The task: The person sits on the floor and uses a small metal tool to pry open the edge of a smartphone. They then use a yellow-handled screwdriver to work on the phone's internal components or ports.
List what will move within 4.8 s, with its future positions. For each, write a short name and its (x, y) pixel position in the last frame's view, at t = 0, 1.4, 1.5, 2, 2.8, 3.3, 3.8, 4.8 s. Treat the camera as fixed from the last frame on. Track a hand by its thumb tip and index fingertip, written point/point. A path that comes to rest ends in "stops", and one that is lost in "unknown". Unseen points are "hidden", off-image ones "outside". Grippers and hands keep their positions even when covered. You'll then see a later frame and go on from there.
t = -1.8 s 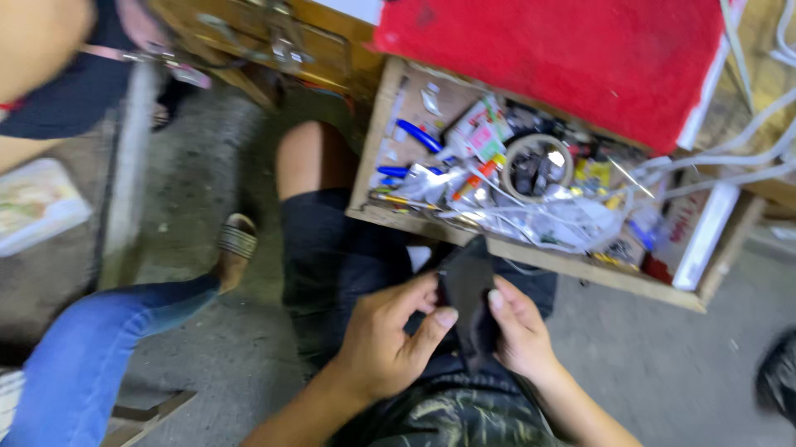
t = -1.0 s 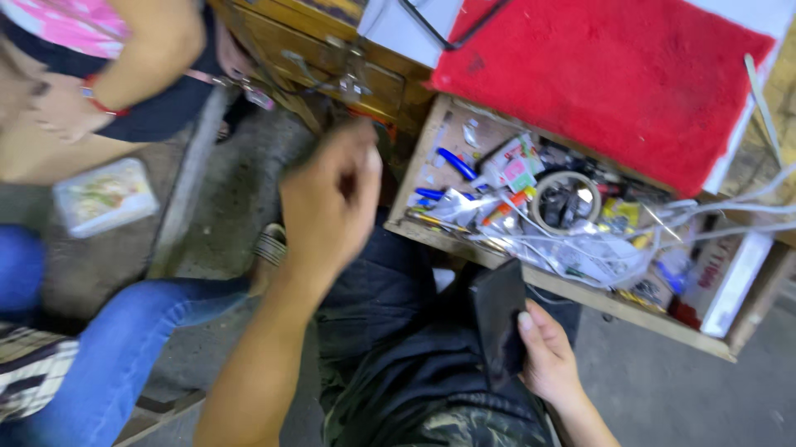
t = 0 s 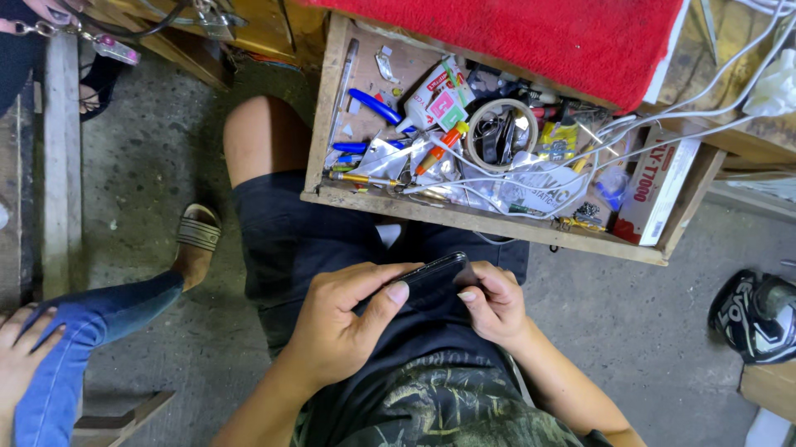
black smartphone: (420, 283) (409, 280) (410, 280) (416, 281) (424, 314) (441, 310) (443, 309) (450, 325)
left hand: (404, 287)/(415, 267) (433, 278)/(395, 268) (421, 270)/(394, 272) (418, 271)/(397, 273) (405, 292)/(401, 287) (437, 316)/(434, 251) (421, 257)/(426, 255) outside
right hand: (461, 288)/(460, 283) (422, 310)/(434, 296) (423, 311)/(429, 289) (428, 312)/(432, 290) (438, 310)/(429, 312) (456, 282)/(426, 279) (452, 268)/(424, 273) (450, 271)/(429, 285)

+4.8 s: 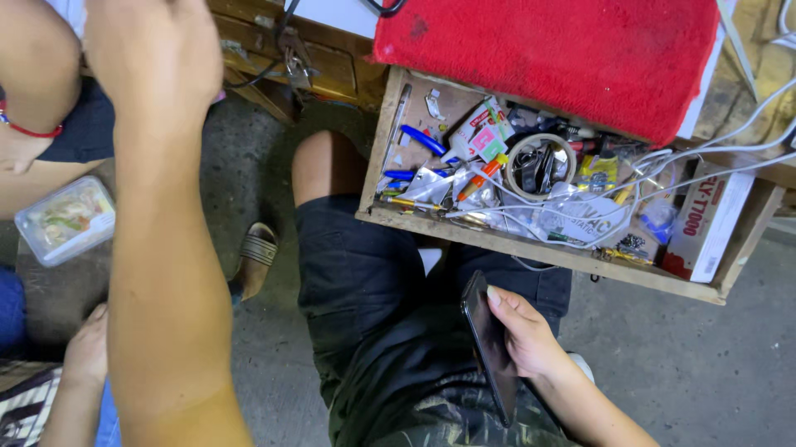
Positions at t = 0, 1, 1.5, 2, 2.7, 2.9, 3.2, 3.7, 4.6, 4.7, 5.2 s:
black smartphone: (489, 345) (559, 254) (583, 254) (574, 258) (580, 256) (578, 258) (576, 251) (571, 252) (575, 242) (574, 241) (562, 249)
left hand: outside (406, 176)/(402, 180) (408, 177)/(401, 182) (487, 185)/(483, 180) (281, 242)/(277, 243) (316, 302)/(312, 308) (320, 317)/(314, 324) (317, 291)/(310, 297) (306, 282)/(296, 287) (296, 280)/(286, 285) (462, 237)/(457, 222)
right hand: (492, 292)/(471, 305) (580, 221)/(546, 205) (606, 205)/(558, 192) (600, 218)/(559, 207) (603, 220)/(570, 216) (603, 223)/(568, 216) (599, 218)/(565, 212) (597, 215)/(559, 203) (597, 208)/(555, 194) (599, 209)/(557, 192) (587, 214)/(553, 198)

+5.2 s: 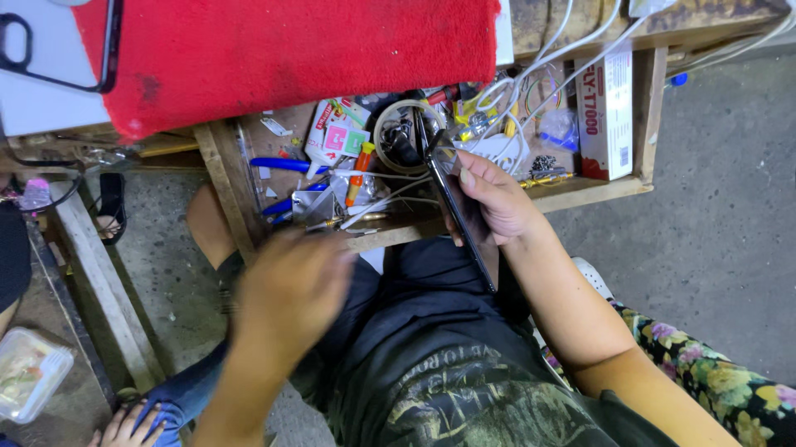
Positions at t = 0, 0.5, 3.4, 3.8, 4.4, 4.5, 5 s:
black smartphone: (464, 217) (472, 217) (476, 222) (472, 220) (474, 221) (475, 220) (480, 218)
gold precision screwdriver: hidden hidden hidden hidden (191, 15) (196, 14) outside
left hand: (345, 257)/(338, 243) (399, 244)/(366, 219) unknown
right hand: (469, 176)/(440, 167) (477, 174)/(450, 175) (476, 183)/(449, 178) (473, 181)/(447, 174) (472, 181)/(443, 174) (474, 183)/(443, 171) (482, 177)/(456, 167)

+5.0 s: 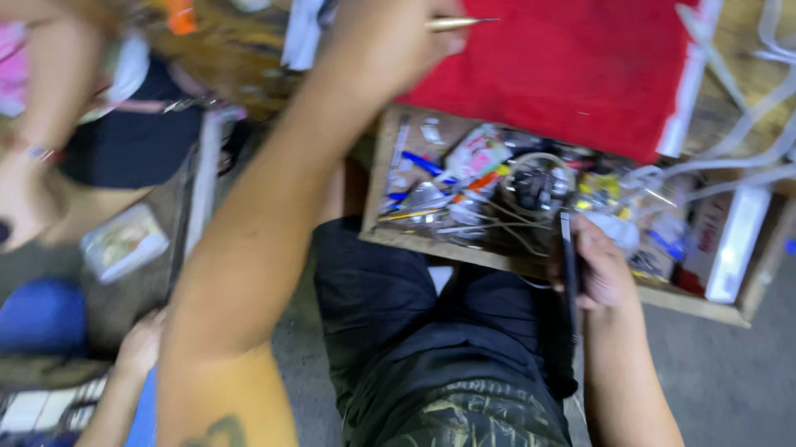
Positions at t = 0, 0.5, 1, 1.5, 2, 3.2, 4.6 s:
black smartphone: (570, 273) (567, 269) (546, 270) (529, 338) (535, 347) (532, 357) (515, 362)
gold precision screwdriver: (450, 24) (450, 10) (430, 35) (484, 301) (493, 327) (488, 354) (475, 356)
left hand: (460, 42)/(454, 24) (459, 36)/(452, 25) (474, 59)/(466, 61) (504, 308)/(507, 303) (512, 342)/(523, 329) (510, 362)/(518, 350) (487, 363)/(503, 346)
right hand: (587, 237)/(561, 222) (587, 238)/(559, 227) (559, 263)/(545, 232) (510, 343)/(521, 319) (520, 360)/(522, 336) (514, 359)/(514, 338) (508, 377)/(506, 354)

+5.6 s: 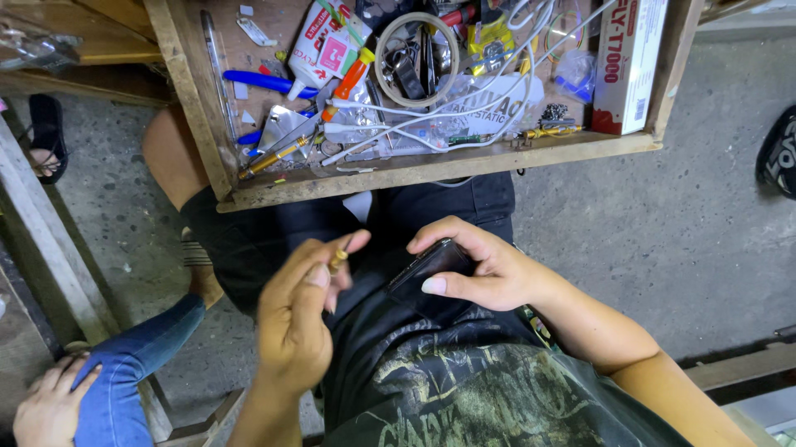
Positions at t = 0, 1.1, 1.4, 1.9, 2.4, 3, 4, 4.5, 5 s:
black smartphone: (429, 271) (423, 283) stops
gold precision screwdriver: (337, 260) (332, 230) (335, 237) (340, 238) (345, 238) (343, 235) (348, 228) stops
left hand: (326, 269)/(358, 241) (351, 241)/(269, 214) (362, 249)/(277, 217) (369, 250)/(283, 217) (368, 252)/(292, 222) (371, 244)/(295, 207) (361, 236)/(301, 205) stops
right hand: (432, 285)/(418, 247) (434, 261)/(409, 258) stops

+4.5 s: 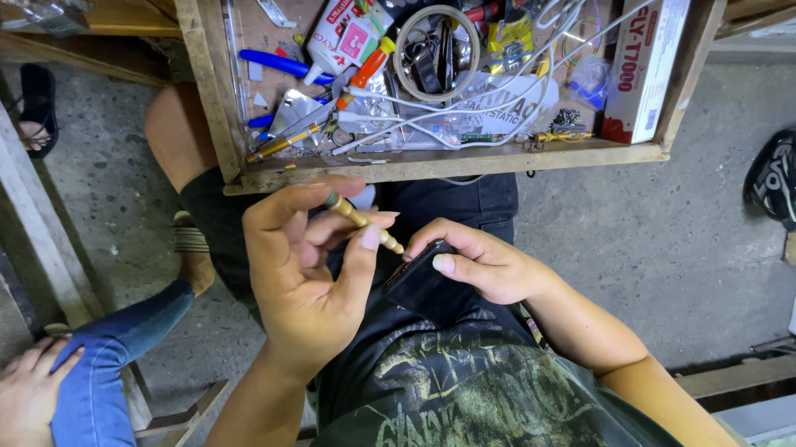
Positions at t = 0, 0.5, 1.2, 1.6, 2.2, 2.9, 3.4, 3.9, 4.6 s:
gold precision screwdriver: (364, 223) (365, 222) (365, 222) (366, 222) (334, 225) (341, 250) (342, 232) (348, 228) (349, 230)
left hand: (379, 232)/(317, 195) (374, 232)/(315, 199) (369, 231)/(311, 196) (367, 232)/(316, 198) (329, 226)/(277, 197) (329, 225)/(321, 185) (352, 232)/(280, 204) (359, 228)/(292, 201) (361, 228)/(293, 203)

